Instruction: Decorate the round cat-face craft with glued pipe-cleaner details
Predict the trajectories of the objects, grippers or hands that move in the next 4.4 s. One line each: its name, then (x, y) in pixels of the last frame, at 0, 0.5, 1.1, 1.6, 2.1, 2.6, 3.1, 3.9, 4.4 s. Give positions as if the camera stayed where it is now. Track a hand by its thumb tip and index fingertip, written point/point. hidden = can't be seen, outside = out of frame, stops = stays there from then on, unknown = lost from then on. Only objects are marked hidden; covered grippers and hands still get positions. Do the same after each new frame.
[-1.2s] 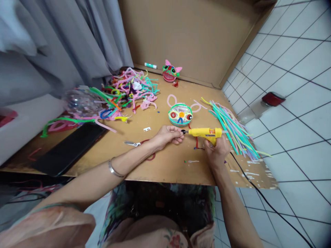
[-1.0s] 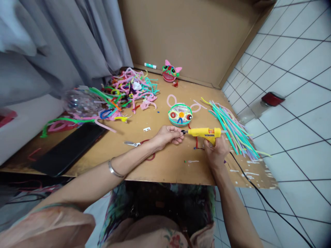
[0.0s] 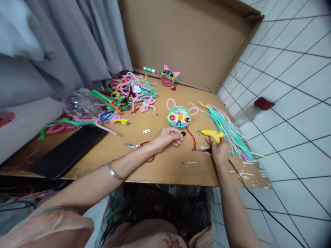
small black craft eye: (183, 134) (177, 122) (177, 120) (180, 122) (179, 122) (169, 117) (171, 117) stops
left hand: (185, 136)/(181, 136) (179, 125)/(175, 126) (177, 122)/(175, 123) (181, 126)/(178, 123) (180, 125)/(177, 123) (170, 119)/(168, 116) (170, 119)/(170, 118) (170, 120)/(171, 118) (171, 120)/(172, 119)
right hand: (212, 137)/(218, 139) (184, 128)/(180, 124) (180, 123)/(179, 123) (181, 125)/(182, 125) (180, 126)/(179, 126) (191, 122)/(192, 121) (195, 118)/(196, 116) stops

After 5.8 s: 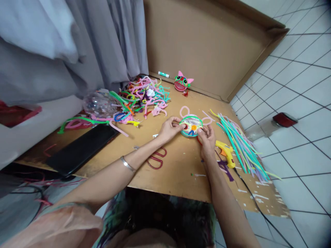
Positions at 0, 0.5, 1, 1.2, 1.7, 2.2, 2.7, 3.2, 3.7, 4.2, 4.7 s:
left hand: (186, 126)/(181, 123) (186, 129)/(181, 123) (186, 129)/(180, 123) (186, 129)/(181, 123) (185, 128)/(182, 123) (185, 125)/(181, 124) (188, 128)/(180, 123) (188, 127)/(181, 123) (179, 118)/(177, 122) (185, 126)/(181, 123) (186, 126)/(181, 123)
right hand: (199, 129)/(207, 123) (197, 131)/(208, 122) (197, 131)/(209, 122) (197, 131)/(209, 122) (197, 133)/(208, 123) (203, 132)/(206, 126) (201, 131)/(206, 125) (200, 131)/(206, 125) (212, 129)/(209, 128) (201, 131)/(206, 128) (200, 131)/(205, 127)

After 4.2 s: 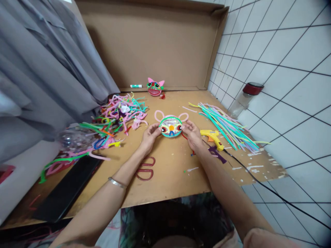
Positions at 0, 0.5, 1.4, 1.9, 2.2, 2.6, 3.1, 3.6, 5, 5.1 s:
left hand: (163, 128)/(160, 126) (163, 128)/(161, 126) (165, 131)/(162, 126) (166, 130)/(162, 125) (162, 129)/(160, 126) (148, 126)/(150, 130) (146, 125)/(143, 134) unknown
right hand: (181, 126)/(186, 122) (180, 127)/(185, 121) (182, 128)/(187, 123) (183, 127)/(187, 121) (188, 124)/(191, 121) (198, 121)/(196, 129) (198, 122)/(196, 124) (188, 131)/(185, 132) (188, 134)/(187, 135) (187, 135)/(186, 135)

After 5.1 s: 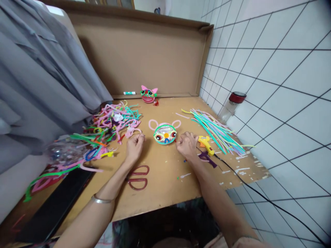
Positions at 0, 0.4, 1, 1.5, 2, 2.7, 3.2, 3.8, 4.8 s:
left hand: (142, 136)/(142, 144) (148, 141)/(145, 148) (152, 145)/(151, 148) (152, 145)/(153, 147) (152, 145)/(153, 147) (151, 149)/(152, 151) (152, 148)/(153, 149) (152, 148)/(153, 148) (139, 125)/(143, 125)
right hand: (180, 141)/(179, 142) (178, 142)/(179, 144) (179, 144)/(179, 144) (178, 146)/(179, 148) (180, 147)/(179, 148) (181, 156)/(179, 156) (181, 156)/(179, 157) (181, 155)/(179, 157) (176, 157)/(173, 159)

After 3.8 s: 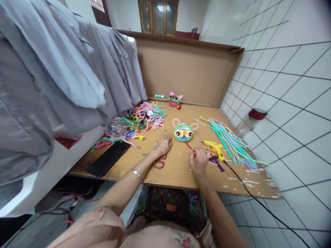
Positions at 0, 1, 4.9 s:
left hand: (170, 142)/(170, 143) (164, 122)/(166, 123) unknown

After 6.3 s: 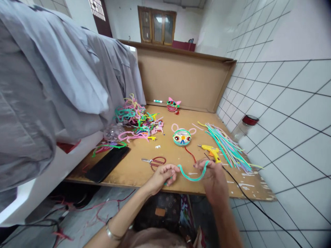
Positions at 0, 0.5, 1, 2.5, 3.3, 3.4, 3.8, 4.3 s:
teal pipe cleaner: (194, 180) (185, 162) (180, 157) (172, 156) (165, 139) (165, 140) (162, 140) (164, 137)
left hand: (178, 172)/(179, 173) (165, 163)/(168, 163) (164, 145)/(160, 144) (175, 139)/(175, 140) (155, 127)/(152, 131) (154, 127)/(151, 132) (150, 123)/(148, 132) (150, 122)/(149, 130)

